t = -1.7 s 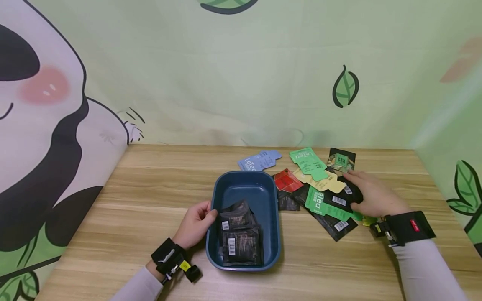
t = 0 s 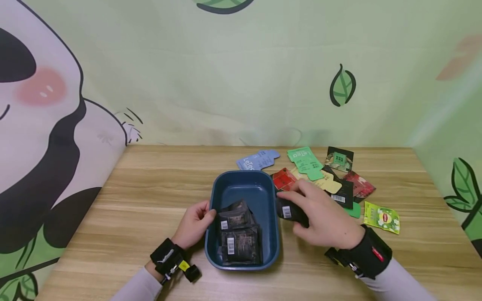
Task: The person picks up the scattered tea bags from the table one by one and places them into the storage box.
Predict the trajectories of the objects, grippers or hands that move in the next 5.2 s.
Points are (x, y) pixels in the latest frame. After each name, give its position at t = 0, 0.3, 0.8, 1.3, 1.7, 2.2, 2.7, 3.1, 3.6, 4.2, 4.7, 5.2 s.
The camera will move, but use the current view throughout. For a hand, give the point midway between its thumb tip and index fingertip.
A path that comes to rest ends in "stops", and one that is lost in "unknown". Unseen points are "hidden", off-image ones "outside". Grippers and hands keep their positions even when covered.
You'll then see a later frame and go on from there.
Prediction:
small black tea bag: (292, 212) (269, 239) (258, 246) (249, 249) (240, 245) stops
yellow-green Lipton tea bag: (382, 217) (382, 217) (382, 217) (382, 217) (382, 217) (382, 217) (382, 217) (382, 217) (378, 216) (375, 217) (373, 213) (346, 205)
right hand: (281, 203) (257, 227) (245, 239) (241, 242) (248, 232) (274, 203) (308, 194) (344, 206) (360, 213) (364, 215) (361, 208) (333, 204)

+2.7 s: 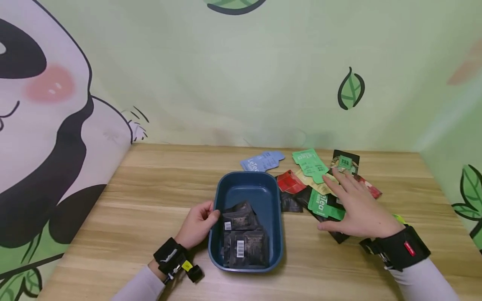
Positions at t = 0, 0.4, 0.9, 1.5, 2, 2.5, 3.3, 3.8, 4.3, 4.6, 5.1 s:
yellow-green Lipton tea bag: (399, 219) (399, 219) (386, 224) (382, 224) (379, 220) (352, 210) (265, 224) (240, 239) (234, 243) stops
right hand: (312, 197) (349, 210) (365, 217) (369, 220) (366, 212) (338, 208) (262, 220) (238, 232) (230, 224) (241, 206) (271, 176)

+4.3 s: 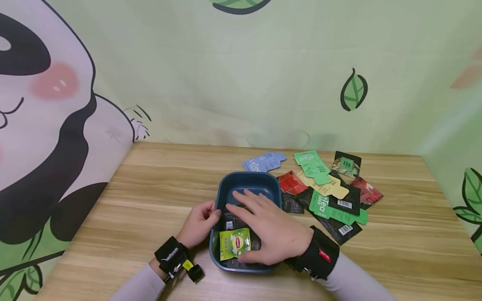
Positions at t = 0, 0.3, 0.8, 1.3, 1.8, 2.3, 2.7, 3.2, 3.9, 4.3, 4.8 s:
green LeTea sachet: (313, 166) (313, 166) (313, 166) (307, 160) (309, 162) (310, 168) (311, 170) (310, 171) (277, 173) (252, 201) (241, 223)
right hand: (232, 224) (242, 206) (273, 176) (291, 171) (294, 172) (301, 179) (305, 179) (304, 178) (280, 184) (261, 206) (251, 225)

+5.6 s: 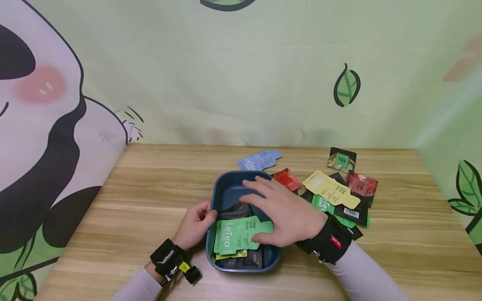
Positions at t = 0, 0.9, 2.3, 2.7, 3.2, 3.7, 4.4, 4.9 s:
pale yellow LeTea sachet: (330, 189) (309, 182) (288, 178) (263, 196) (239, 231) (229, 252) (234, 248) (244, 246)
right hand: (244, 213) (292, 177) (280, 177) (257, 196) (234, 229) (224, 249) (222, 242) (237, 211)

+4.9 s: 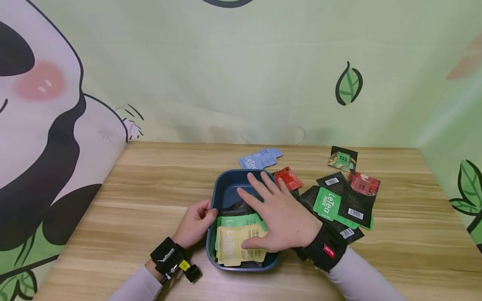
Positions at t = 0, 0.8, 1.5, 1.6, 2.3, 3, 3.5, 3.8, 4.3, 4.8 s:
red and black tea bag: (288, 178) (288, 178) (288, 178) (284, 180) (282, 181) (284, 181) (282, 175) (264, 188) (247, 212) (241, 211)
right hand: (237, 210) (266, 179) (276, 173) (275, 175) (273, 184) (284, 178) (282, 172) (265, 184) (246, 202) (252, 192)

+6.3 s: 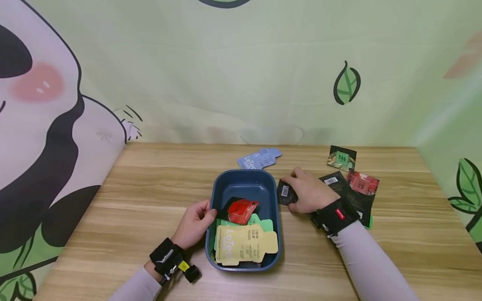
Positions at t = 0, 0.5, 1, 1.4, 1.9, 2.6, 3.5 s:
small black tea bag: (287, 192) (286, 190) (286, 190) (285, 187) (285, 184) (284, 169) (241, 210)
right hand: (279, 189) (279, 187) (278, 187) (277, 185) (280, 184) (279, 171) (245, 207)

